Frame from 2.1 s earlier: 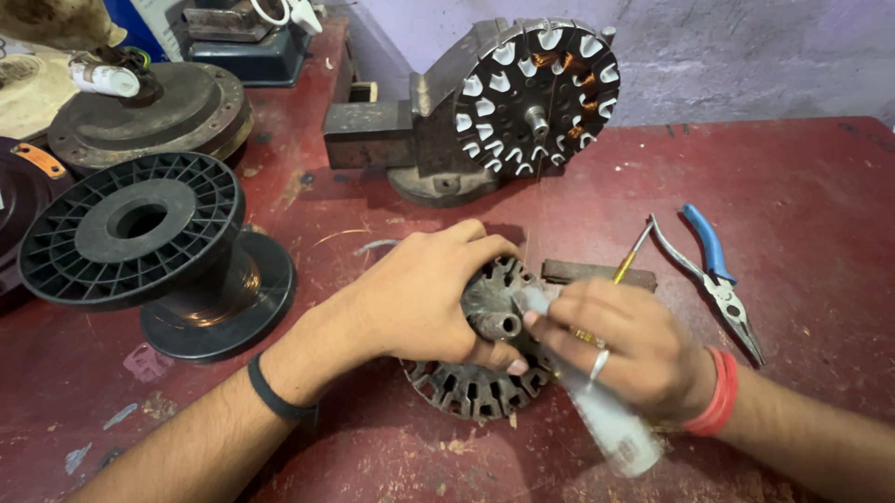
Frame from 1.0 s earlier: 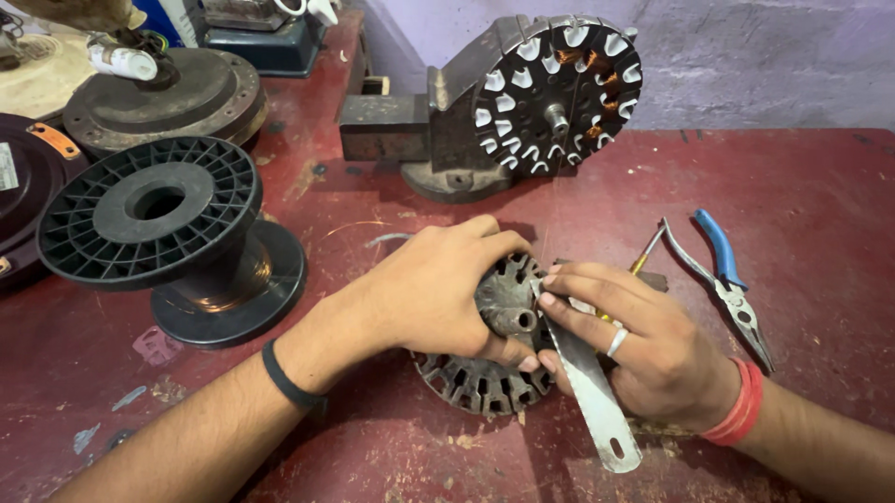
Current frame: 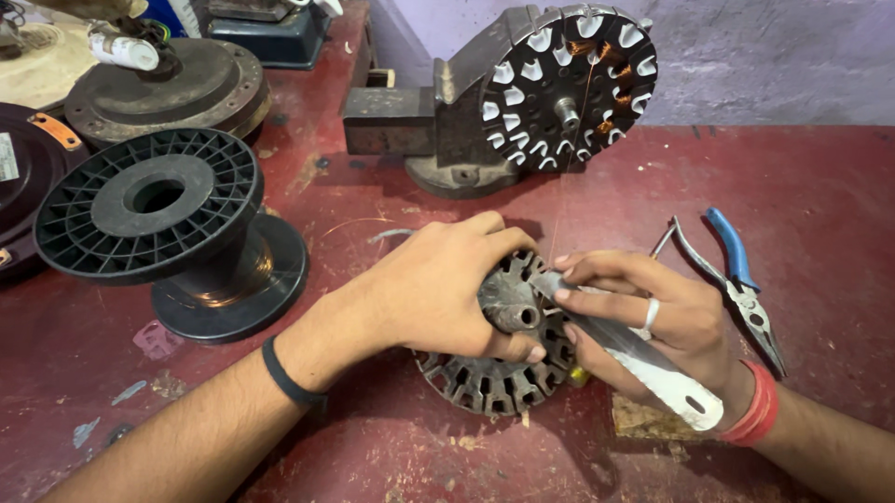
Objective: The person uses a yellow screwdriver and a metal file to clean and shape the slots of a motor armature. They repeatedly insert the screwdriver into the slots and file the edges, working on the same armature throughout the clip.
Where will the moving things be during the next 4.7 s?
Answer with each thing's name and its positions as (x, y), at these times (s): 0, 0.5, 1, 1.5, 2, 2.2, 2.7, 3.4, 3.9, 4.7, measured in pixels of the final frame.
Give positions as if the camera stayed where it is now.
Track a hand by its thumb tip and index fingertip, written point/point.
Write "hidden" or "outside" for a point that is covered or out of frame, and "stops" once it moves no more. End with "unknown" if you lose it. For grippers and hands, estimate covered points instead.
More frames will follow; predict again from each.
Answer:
flat metal hacksaw blade: (625, 351) (614, 356) (611, 367) (601, 369) (605, 381) (606, 383) (606, 393) (606, 394) (613, 396) (620, 311)
left hand: (534, 361)/(526, 263) (538, 360)/(529, 254) (533, 362)/(534, 259) (526, 375)/(543, 255) (540, 376)/(540, 255) (541, 375)/(541, 255) (540, 372)/(544, 261) stops
right hand: (574, 333)/(559, 294) (555, 338)/(547, 306) (561, 358)/(548, 310) (564, 364)/(548, 315) (567, 358)/(556, 315) (570, 358)/(557, 314) (564, 358)/(557, 315) (550, 353)/(555, 328) (558, 352)/(557, 321) (607, 285)/(604, 279)

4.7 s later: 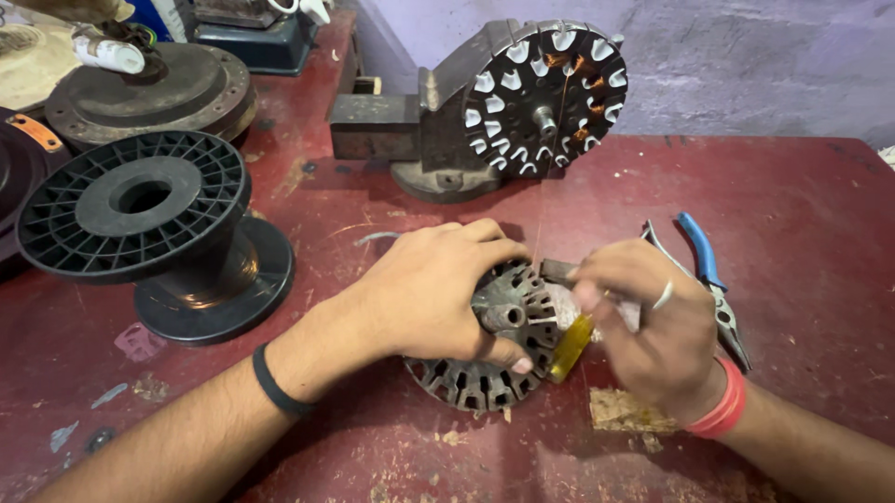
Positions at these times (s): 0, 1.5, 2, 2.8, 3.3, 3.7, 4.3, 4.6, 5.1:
flat metal hacksaw blade: (594, 307) (617, 219) (618, 219) (611, 219) (613, 225) (617, 216) (626, 219) (617, 223) (615, 228)
right hand: (582, 284)/(579, 278) (553, 264)/(555, 285) (553, 265)/(551, 286) (546, 267)/(549, 293) (542, 273)/(543, 290) (551, 268)/(547, 284) (554, 265)/(552, 288) (547, 274)/(545, 287) (544, 275)/(549, 291)

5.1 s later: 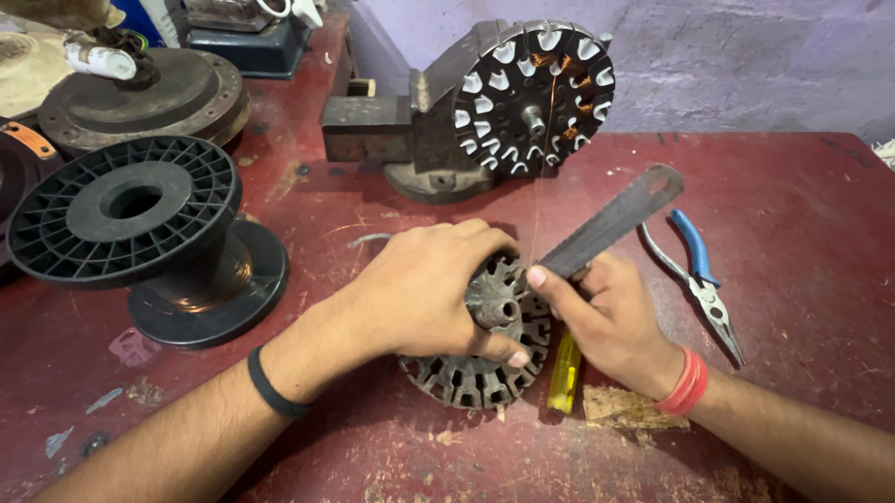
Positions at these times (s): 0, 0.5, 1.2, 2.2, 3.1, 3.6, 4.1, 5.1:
flat metal hacksaw blade: (606, 226) (602, 219) (613, 215) (608, 212) (602, 194) (570, 193) (570, 195) (568, 358)
left hand: (520, 367)/(506, 255) (519, 366)/(508, 256) (518, 367)/(507, 255) (520, 367)/(515, 263) (510, 364)/(514, 264) (510, 363)/(515, 255) (508, 361)/(512, 268) (521, 345)/(501, 246)
right hand: (535, 274)/(541, 290) (541, 270)/(541, 289) (546, 262)/(545, 280) (546, 262)/(545, 276) (563, 256)/(554, 266) (541, 263)/(535, 265) (545, 267)/(540, 267) (546, 307)/(532, 279)

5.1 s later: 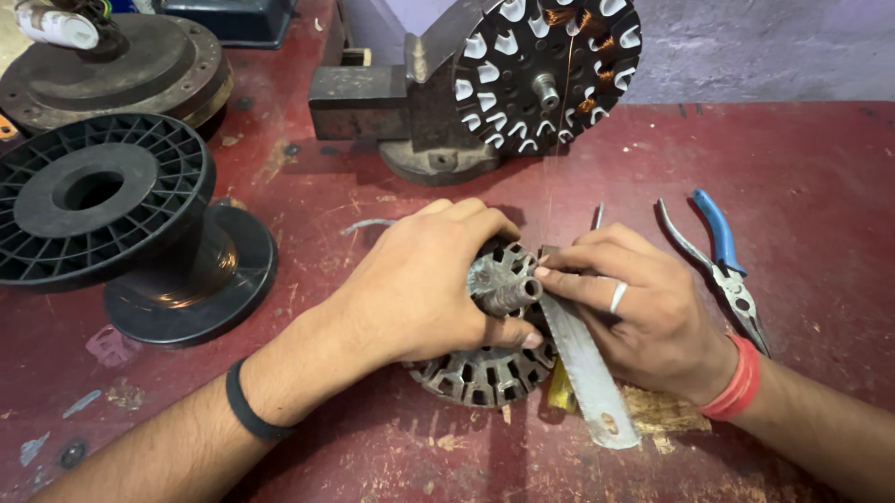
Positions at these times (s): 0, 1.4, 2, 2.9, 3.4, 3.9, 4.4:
flat metal hacksaw blade: (580, 356) (566, 346) (574, 338) (572, 332) (572, 341) (571, 342) (578, 327)

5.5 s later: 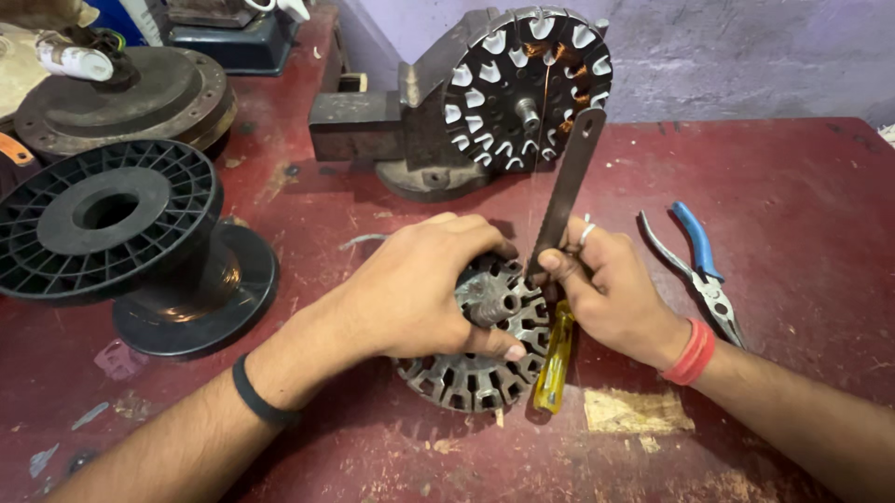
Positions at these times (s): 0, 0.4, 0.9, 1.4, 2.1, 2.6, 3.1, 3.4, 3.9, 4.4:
flat metal hacksaw blade: (566, 193) (554, 198) (569, 187) (561, 193) (554, 209) (561, 211) (559, 215) (561, 216) (563, 219) (573, 210)
left hand: (513, 359)/(501, 264) (514, 361)/(508, 260) (505, 369)/(519, 267) (508, 350)/(518, 269) (509, 346)/(486, 296) (506, 349)/(507, 284) (504, 356)/(514, 284) (504, 355)/(514, 285) (500, 364)/(519, 289) (506, 359)/(510, 271)
right hand: (547, 254)/(533, 257) (545, 256)/(535, 259) (548, 263)/(534, 255) (544, 262)/(534, 260) (540, 272)/(529, 268) (547, 274)/(530, 264) (548, 279)/(530, 271) (548, 278)/(531, 267) (549, 285)/(539, 279) (545, 284)/(534, 274)

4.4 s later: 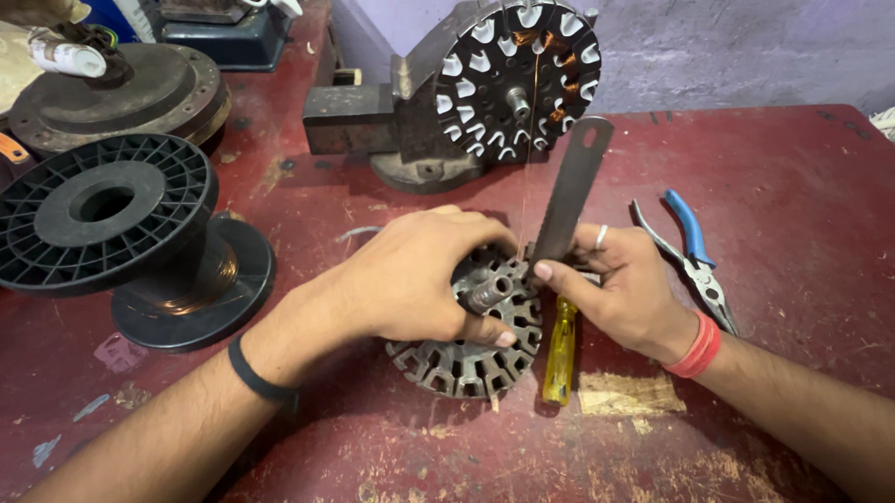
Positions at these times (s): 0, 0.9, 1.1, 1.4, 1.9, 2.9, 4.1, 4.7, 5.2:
flat metal hacksaw blade: (569, 197) (601, 340) (589, 335) (584, 326) (594, 311) (589, 194) stops
left hand: (504, 345)/(507, 258) (509, 336)/(495, 248) (507, 340)/(493, 253) (509, 338)/(495, 250) (508, 341)/(495, 255) (510, 327)/(492, 237) stops
right hand: (543, 272)/(531, 262) (542, 302)/(534, 275) (534, 299)/(525, 276) (531, 288)/(525, 274) (545, 282)/(538, 262) (537, 263)/(534, 259) stops

